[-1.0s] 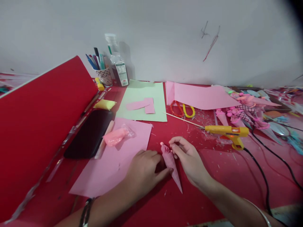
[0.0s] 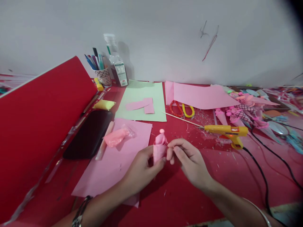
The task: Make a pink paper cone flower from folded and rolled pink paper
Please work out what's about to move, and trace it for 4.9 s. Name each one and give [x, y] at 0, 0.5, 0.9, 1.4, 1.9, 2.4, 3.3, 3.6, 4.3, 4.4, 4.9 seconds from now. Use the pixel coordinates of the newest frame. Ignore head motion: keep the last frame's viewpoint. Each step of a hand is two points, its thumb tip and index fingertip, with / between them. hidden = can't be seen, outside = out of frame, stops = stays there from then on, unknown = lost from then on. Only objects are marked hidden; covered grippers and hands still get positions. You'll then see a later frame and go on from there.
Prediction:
pink paper cone flower: [159, 151] [159, 149] [160, 150] [158, 146] [160, 148] [162, 149] [162, 149] [162, 147] [165, 155] stops
small lump of pink clay: hidden hidden hidden hidden hidden hidden hidden hidden [152, 146] [154, 146] [161, 151]
left hand: [163, 157]/[167, 162] [162, 156]/[161, 162] [161, 157]/[161, 163] [159, 154]/[160, 155] [158, 157]/[154, 160] [156, 158]/[154, 158] [156, 158]/[154, 158] [157, 158]/[155, 159] [153, 149]/[161, 143] [153, 148]/[163, 142] [161, 153]/[160, 138]
right hand: [175, 147]/[169, 149] [178, 141]/[175, 143] [181, 139]/[179, 141] [181, 140]/[176, 136] [179, 142]/[176, 138] [175, 152]/[170, 149] [174, 151]/[170, 150] [172, 152]/[175, 139] [168, 156]/[164, 139] [168, 156]/[163, 142] [167, 155]/[161, 145]

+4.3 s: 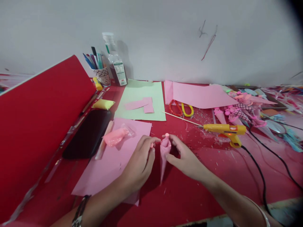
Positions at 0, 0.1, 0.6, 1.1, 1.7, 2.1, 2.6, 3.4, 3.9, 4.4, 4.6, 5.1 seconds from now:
pink paper cone flower: [165, 153] [166, 152] [167, 153] [167, 153] [167, 153] [167, 153] [167, 153] [165, 155] [172, 141] [162, 150] [160, 149] [158, 148]
small lump of pink clay: [152, 145] [153, 145] [160, 150] [163, 154] [163, 154] [163, 154] [163, 157] hidden hidden hidden hidden hidden
left hand: [153, 148]/[161, 142] [153, 147]/[162, 141] [160, 152]/[159, 137] [162, 154]/[166, 145] [156, 150]/[160, 149] [162, 155]/[166, 160] [164, 157]/[163, 166] [154, 153]/[153, 168] [157, 157]/[162, 162] [169, 160]/[167, 155] [165, 157]/[164, 158] [161, 157]/[159, 160]
right hand: [168, 154]/[163, 138] [168, 154]/[163, 141] [166, 154]/[161, 144] [167, 158]/[164, 160] [173, 144]/[172, 143] [167, 156]/[162, 154] [167, 160]/[163, 159] [163, 161]/[160, 136] [175, 142]/[178, 127] [166, 154]/[167, 137] [168, 152]/[170, 136] [178, 138]/[175, 147]

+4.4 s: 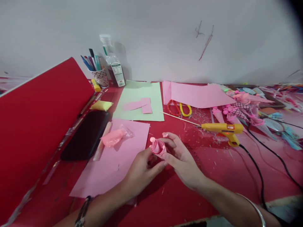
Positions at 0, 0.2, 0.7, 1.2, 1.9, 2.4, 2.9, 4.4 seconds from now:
left hand: [166, 160]/[165, 155] [162, 157]/[162, 158] [159, 157]/[156, 161] [160, 157]/[157, 160] [161, 159]/[156, 160] stops
right hand: [164, 154]/[164, 137] [166, 152]/[167, 137] [175, 138]/[172, 147] [171, 141]/[167, 137] [174, 139]/[171, 132] [175, 141]/[170, 137] [168, 153]/[163, 151] [169, 154]/[167, 148]

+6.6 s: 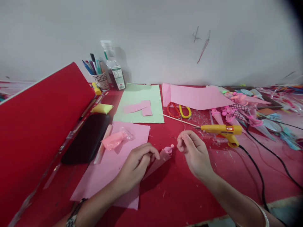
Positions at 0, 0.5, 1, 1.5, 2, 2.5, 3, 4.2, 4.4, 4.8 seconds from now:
pink paper cone flower: [160, 160] [161, 157] [154, 150] [154, 155] [161, 164] [160, 158] [158, 155] [159, 157] [160, 157] [165, 151]
left hand: [149, 155]/[158, 162] [162, 162]/[155, 161] [161, 158]/[155, 163] [159, 162]/[156, 172] [162, 175]/[161, 179] [162, 167]/[160, 169] [160, 163]/[158, 168] [160, 166]/[158, 170] [163, 166]/[161, 171] [161, 163]/[160, 160]
right hand: [183, 136]/[180, 141] [179, 138]/[177, 135] [180, 140]/[179, 144] [177, 141]/[171, 138] [173, 145]/[169, 143] [176, 143]/[173, 141] [176, 148]/[174, 146] [173, 153]/[169, 153] [172, 154]/[173, 136] [169, 155]/[168, 132]

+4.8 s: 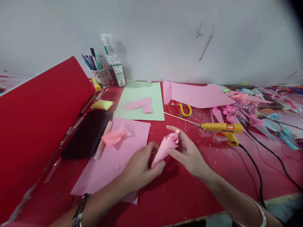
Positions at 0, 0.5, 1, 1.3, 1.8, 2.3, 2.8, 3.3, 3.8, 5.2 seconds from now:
pink paper cone flower: [165, 148] [165, 153] [154, 156] [154, 156] [154, 156] [154, 156] [154, 156] [154, 142] [151, 142] [164, 143]
small lump of pink clay: hidden [146, 148] [149, 151] [156, 156] [158, 158] hidden hidden hidden hidden hidden
left hand: [161, 160]/[160, 157] [151, 153]/[155, 137] [154, 160]/[157, 136] [158, 175]/[163, 139] [164, 167]/[169, 144] [153, 150]/[146, 161] [156, 155]/[148, 164] [153, 149]/[146, 159] [155, 151]/[146, 160] [159, 159]/[154, 158]
right hand: [169, 151]/[168, 129] [163, 156]/[168, 129] [166, 149]/[167, 132] [163, 163]/[157, 156] [162, 161]/[159, 162] [168, 151]/[165, 150] [161, 158]/[162, 159] [162, 159]/[163, 161] [162, 154]/[165, 158] [171, 157]/[173, 159]

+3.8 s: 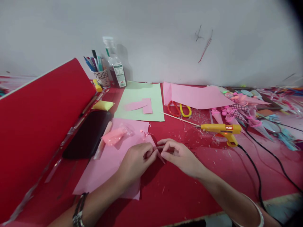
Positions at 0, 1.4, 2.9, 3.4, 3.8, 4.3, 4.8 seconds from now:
pink paper cone flower: [151, 143] [164, 143] [158, 145] [160, 147] [162, 150] stops
left hand: [155, 151]/[146, 160] [159, 159]/[154, 158] [159, 154]/[154, 158] [161, 155]/[152, 161] [162, 158]/[152, 163] [163, 161]/[153, 164] [162, 162]/[152, 165]
right hand: [162, 154]/[165, 158] [171, 157]/[173, 158] [169, 148]/[172, 150] [178, 136]/[175, 132] [179, 139]/[178, 138] [175, 145]/[170, 140] [176, 144]/[173, 145]

